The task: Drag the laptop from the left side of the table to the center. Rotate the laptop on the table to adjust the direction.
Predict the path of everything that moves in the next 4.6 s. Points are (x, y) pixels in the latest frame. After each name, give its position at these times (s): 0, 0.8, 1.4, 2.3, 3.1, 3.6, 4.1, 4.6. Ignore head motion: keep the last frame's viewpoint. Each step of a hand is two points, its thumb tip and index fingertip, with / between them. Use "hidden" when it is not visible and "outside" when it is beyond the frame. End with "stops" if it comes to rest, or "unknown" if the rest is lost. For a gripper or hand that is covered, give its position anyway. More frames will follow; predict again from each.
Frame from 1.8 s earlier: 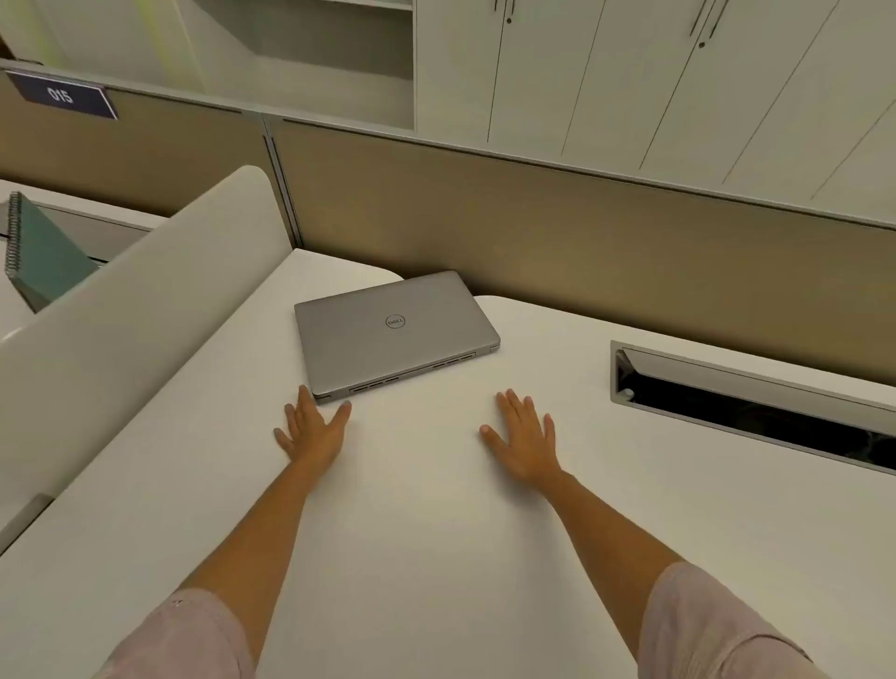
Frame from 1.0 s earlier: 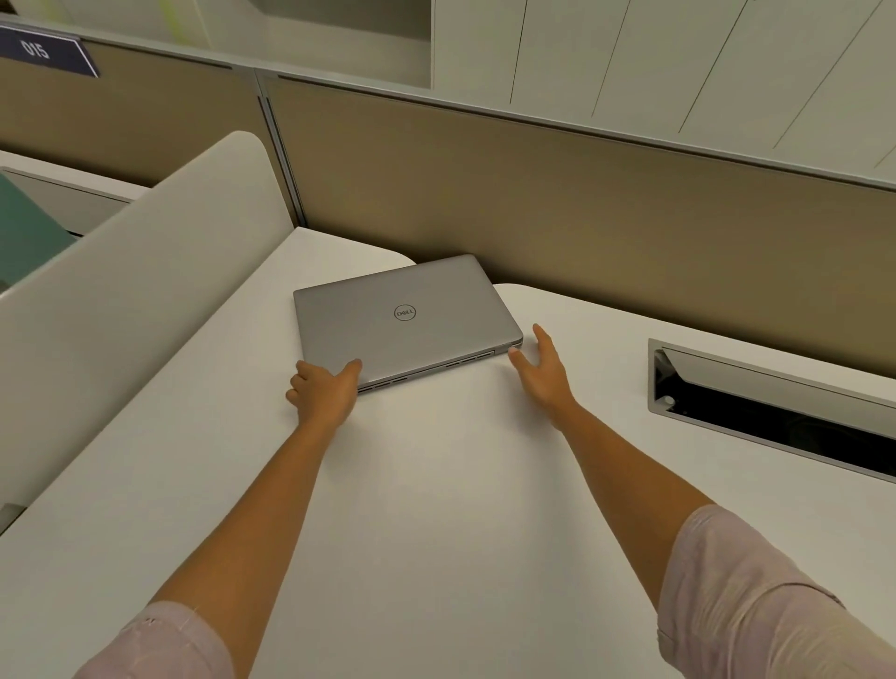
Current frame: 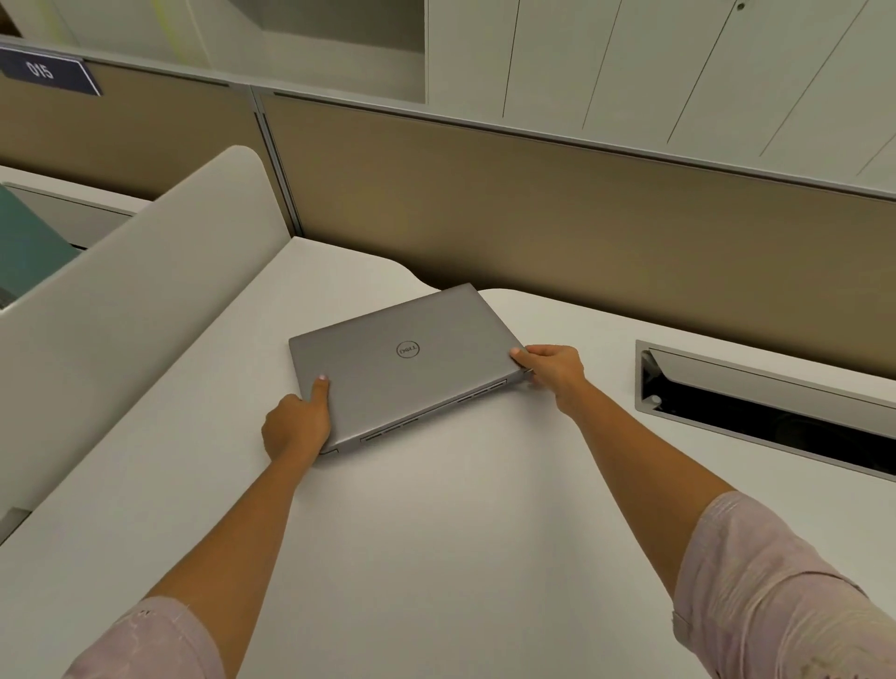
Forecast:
silver Dell laptop: (409, 363) (465, 478) (582, 592) outside outside outside outside outside
left hand: (319, 376)/(310, 421) (359, 486)/(333, 545) (456, 573)/(420, 638) (587, 579)/(530, 605) (596, 545)/(544, 558) (606, 643)/(525, 567) (666, 677)/(547, 645) (653, 607)/(551, 567)
right hand: (511, 350)/(520, 354) (570, 486)/(638, 521) (726, 641)/outside outside outside outside outside/(822, 671) outside

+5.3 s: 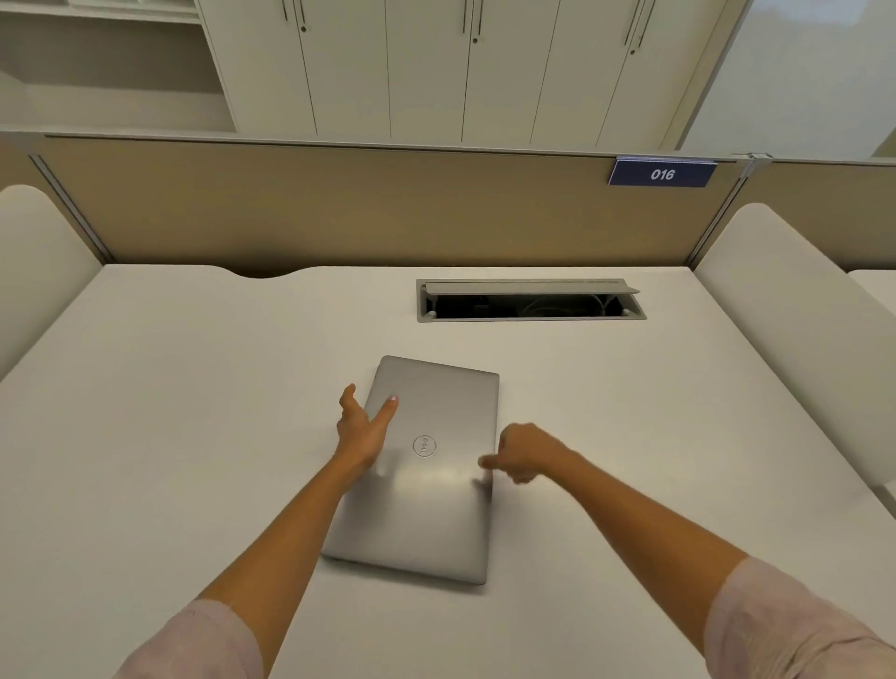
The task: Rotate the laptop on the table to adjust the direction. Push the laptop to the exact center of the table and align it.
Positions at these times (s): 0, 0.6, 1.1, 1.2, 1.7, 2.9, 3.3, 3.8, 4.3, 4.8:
silver Dell laptop: (423, 461) (421, 459) (421, 460) (421, 460) (420, 462) (448, 458) (450, 458) (452, 458) (454, 438) (457, 426)
left hand: (393, 394)/(352, 385) (345, 482)/(311, 497) (363, 498)/(345, 508) (366, 501)/(350, 514) (351, 493)/(328, 537) (389, 393)/(345, 401) (387, 464)/(347, 424) (378, 529)/(361, 474) (381, 501)/(372, 449) (384, 486)/(377, 436)
right hand: (481, 460)/(507, 465) (477, 403)/(493, 377) (469, 405)/(485, 374) (466, 402)/(487, 370) (465, 413)/(496, 380) (515, 503)/(564, 493) (503, 511)/(512, 457) (494, 522)/(492, 472) (495, 497)/(494, 456) (496, 483)/(493, 439)

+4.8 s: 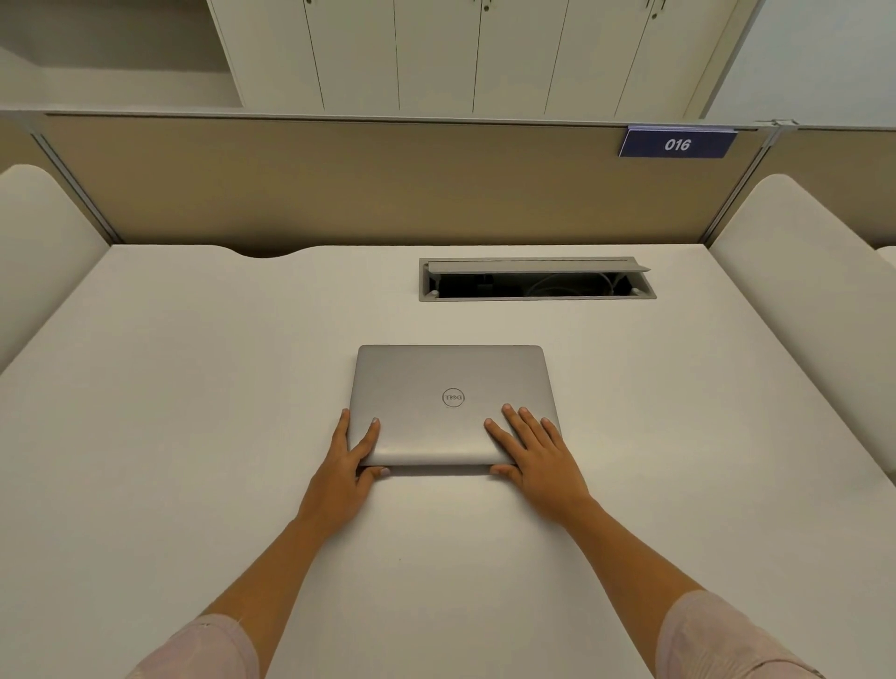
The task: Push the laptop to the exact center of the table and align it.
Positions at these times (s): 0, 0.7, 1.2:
left hand: (382, 464)/(374, 414) (387, 469)/(368, 423) (405, 533)/(390, 480)
right hand: (494, 462)/(492, 419) (497, 466)/(499, 425) (492, 526)/(510, 465)

